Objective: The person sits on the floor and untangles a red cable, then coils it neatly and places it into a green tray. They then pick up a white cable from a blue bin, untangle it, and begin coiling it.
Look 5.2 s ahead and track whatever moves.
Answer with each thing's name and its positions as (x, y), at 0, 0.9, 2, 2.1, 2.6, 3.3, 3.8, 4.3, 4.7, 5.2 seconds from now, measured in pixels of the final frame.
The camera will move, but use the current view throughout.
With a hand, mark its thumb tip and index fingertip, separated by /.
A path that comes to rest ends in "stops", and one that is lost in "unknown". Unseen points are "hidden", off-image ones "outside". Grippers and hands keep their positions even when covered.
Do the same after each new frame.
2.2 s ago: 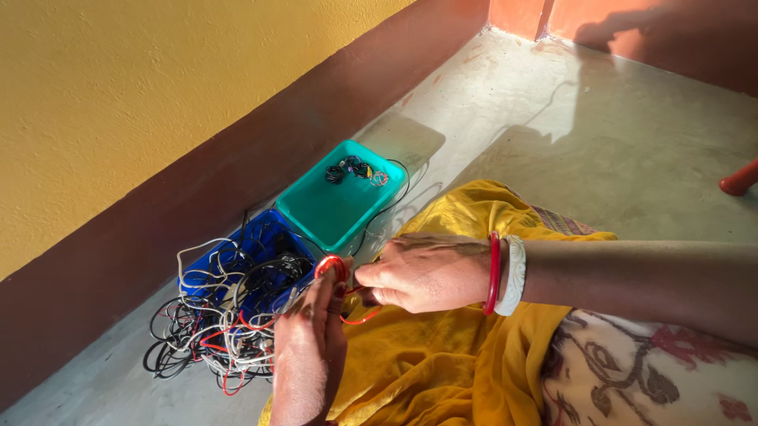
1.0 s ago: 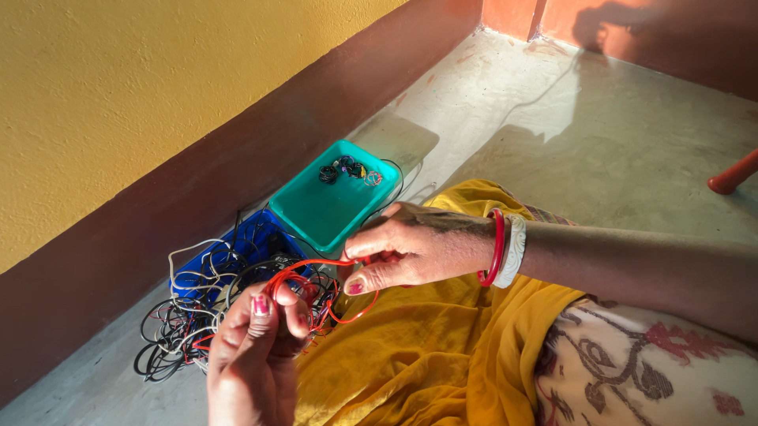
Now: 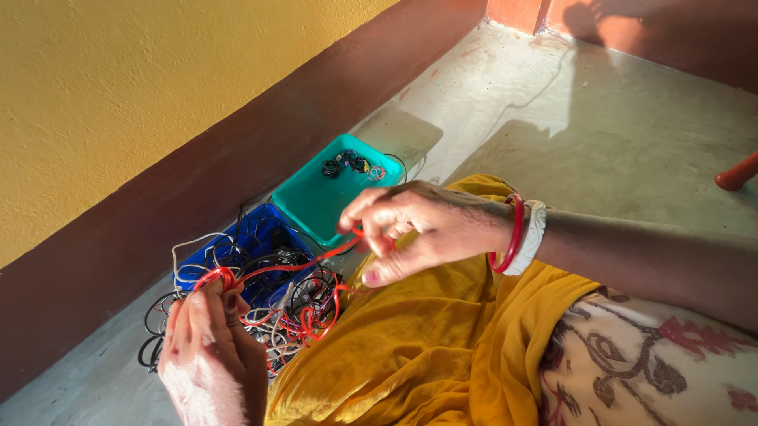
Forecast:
red cable: (261, 278) (351, 280) (355, 286) (362, 292) (375, 308) (336, 280) (352, 303) (280, 269) (223, 283) (329, 271)
left hand: (222, 300)/(224, 281) (269, 327)/(289, 326) (338, 319)/(352, 301) (348, 327)/(373, 319) (334, 335)/(380, 317) (330, 292)/(340, 263) (318, 306)/(357, 301) (248, 294)/(271, 250) (211, 307)/(234, 255) (335, 289)/(344, 264)
right hand: (376, 276)/(395, 260) (429, 186)/(419, 186) (384, 237)/(368, 243) (387, 216)/(376, 222) (365, 246)/(357, 243) (365, 310)/(373, 298) (353, 272)/(353, 274) (361, 309)/(312, 276) (340, 319)/(340, 318) (357, 297)/(353, 273)

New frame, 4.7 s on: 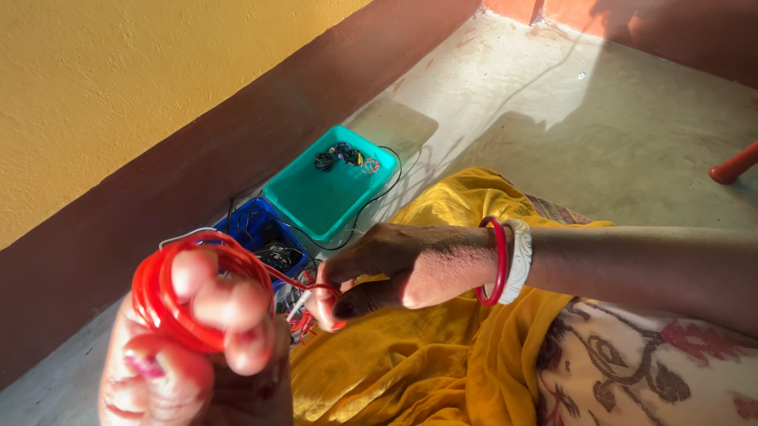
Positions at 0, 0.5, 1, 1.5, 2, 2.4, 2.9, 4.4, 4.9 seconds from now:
red cable: (201, 290) (319, 271) (312, 296) (191, 185) (200, 291) (278, 273) (344, 285) (358, 300) (348, 291)
thin purple cable: hidden hidden hidden (274, 306) (349, 317) (375, 284) hidden hidden hidden
left hand: (185, 320)/(211, 260) (326, 289)/(336, 261) (259, 318)/(316, 309) (162, 369)/(214, 329) (154, 378)/(198, 323) (254, 298)/(279, 290) (287, 301)/(325, 297) (292, 302)/(262, 285) (345, 318)/(321, 279)
right hand: (331, 323)/(331, 321) (349, 300)/(344, 274) (351, 284)/(328, 235) (337, 296)/(326, 299) (411, 244)/(395, 253) (416, 181)/(359, 154) (335, 293)/(306, 281) (356, 299)/(337, 286) (353, 288)/(339, 274)

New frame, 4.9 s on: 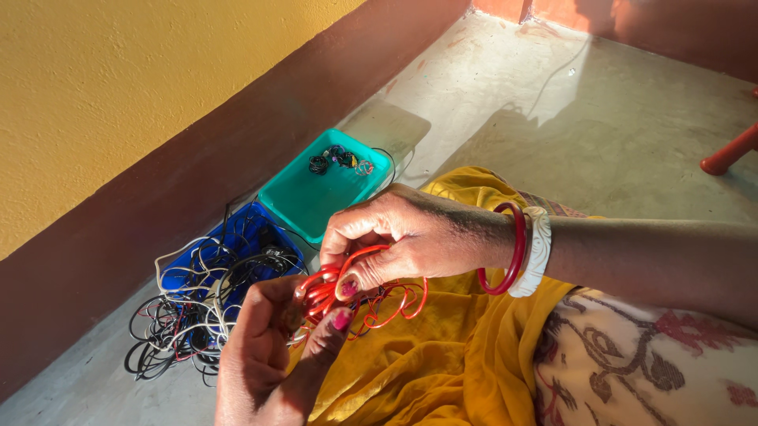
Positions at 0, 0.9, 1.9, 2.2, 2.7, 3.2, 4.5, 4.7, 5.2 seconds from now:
red cable: (343, 293) (360, 306) (364, 305) (365, 308) (379, 307) (380, 310) (243, 306) (105, 338) (196, 272)
left hand: (341, 321)/(317, 282) (349, 323)/(319, 252) (356, 344)/(326, 280) (337, 321)/(321, 284) (360, 317)/(358, 287) (363, 319)/(361, 305) (187, 317)/(204, 285) (105, 348)/(133, 314) (120, 303)/(135, 280)
right hand: (348, 291)/(334, 277) (368, 303)/(351, 278) (373, 303)/(356, 290) (365, 302)/(342, 290) (354, 303)/(363, 292) (354, 306)/(359, 297) (412, 355)/(395, 345) (402, 281)/(372, 272) (391, 338)/(339, 308)

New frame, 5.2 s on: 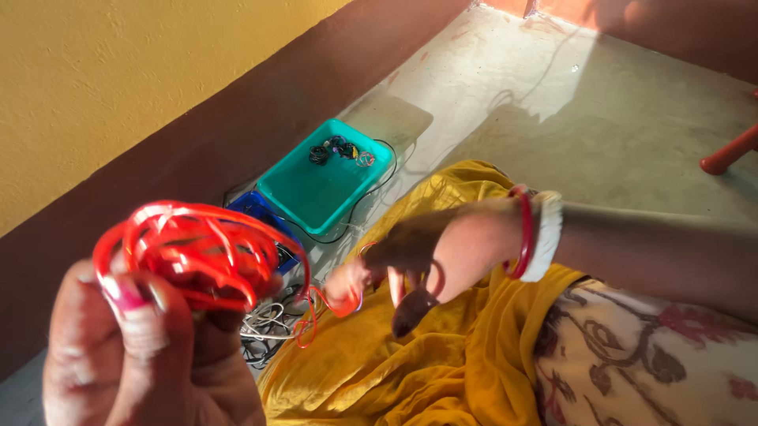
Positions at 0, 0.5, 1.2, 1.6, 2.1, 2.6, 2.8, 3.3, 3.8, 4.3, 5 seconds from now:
red cable: (199, 258) (327, 178) (286, 162) (252, 177) (295, 164) (267, 192) (275, 182) (320, 240) (248, 264) (274, 269) (331, 299)
thin purple cable: (353, 299) (343, 301) (320, 272) (356, 294) (400, 299) (418, 312) stops
left hand: (123, 286)/(137, 264) (358, 290)/(354, 256) (35, 241)/(123, 258) outside/(20, 241) (129, 66)/(194, 89) (150, 106)/(211, 110) (225, 155)/(306, 141) (260, 290)/(318, 321) (195, 253)/(225, 215) (211, 249)/(241, 236) (297, 293)/(341, 307)
right hand: (394, 330)/(341, 299) (352, 147)/(342, 187) (360, 276)/(345, 252) (378, 295)/(361, 253) (352, 271)/(312, 270) (346, 288)/(350, 266) (341, 243)/(351, 238) (365, 234)/(328, 197) (366, 311)/(333, 303) (336, 318)/(337, 299) (340, 281)/(315, 269)

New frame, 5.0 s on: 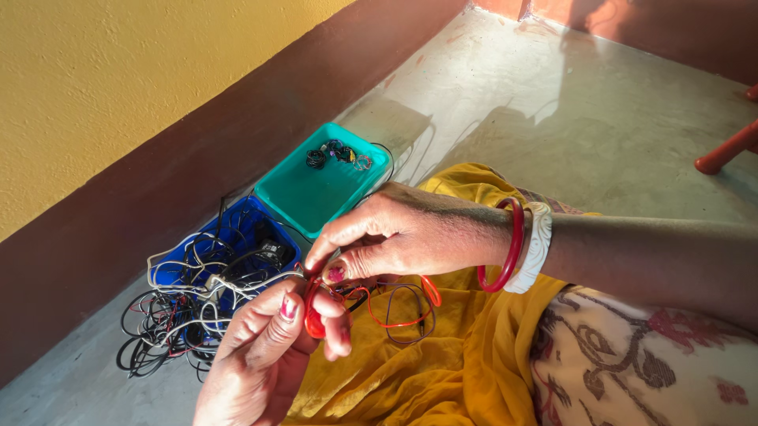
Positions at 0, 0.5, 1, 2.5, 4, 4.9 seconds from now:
red cable: (326, 302) (341, 301) (344, 306) (298, 296) (267, 270) (374, 315)
left hand: (292, 296)/(337, 309) (295, 292)/(327, 297) (302, 304)/(326, 336) (231, 294)/(258, 318) (217, 288)/(257, 273) (332, 311)/(369, 334)
right hand: (334, 284)/(309, 272) (332, 269)/(333, 270) (336, 251)/(335, 252) (353, 296)/(344, 293) (367, 287)/(358, 293) (354, 256)/(348, 263)

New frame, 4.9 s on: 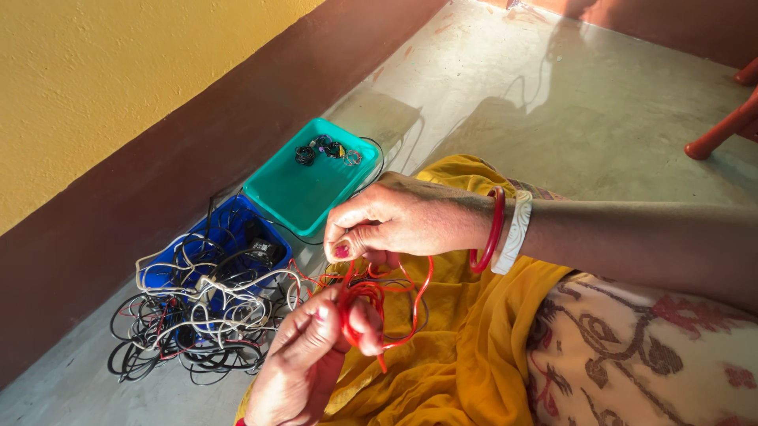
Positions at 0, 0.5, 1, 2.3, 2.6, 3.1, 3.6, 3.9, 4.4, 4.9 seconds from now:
red cable: (367, 308) (290, 300) (343, 308) (368, 310) (342, 303) (297, 249) (329, 270) (367, 288) (274, 273) (330, 275)
left hand: (324, 305)/(362, 326) (235, 312)/(269, 322) (298, 303)/(331, 323) (331, 302)/(362, 326) (297, 295)/(330, 315) (299, 262)/(312, 246) (324, 269)/(323, 252) (353, 294)/(375, 294) (222, 290)/(261, 291) (325, 267)/(344, 261)
right hand: (345, 249)/(340, 257) (381, 237)/(343, 211) (348, 269)/(264, 233) (344, 281)/(342, 280) (359, 253)/(332, 267) (370, 277)/(368, 261) (356, 281)/(370, 291) (344, 280)/(356, 270) (354, 275)/(334, 280) (353, 302)/(356, 284)

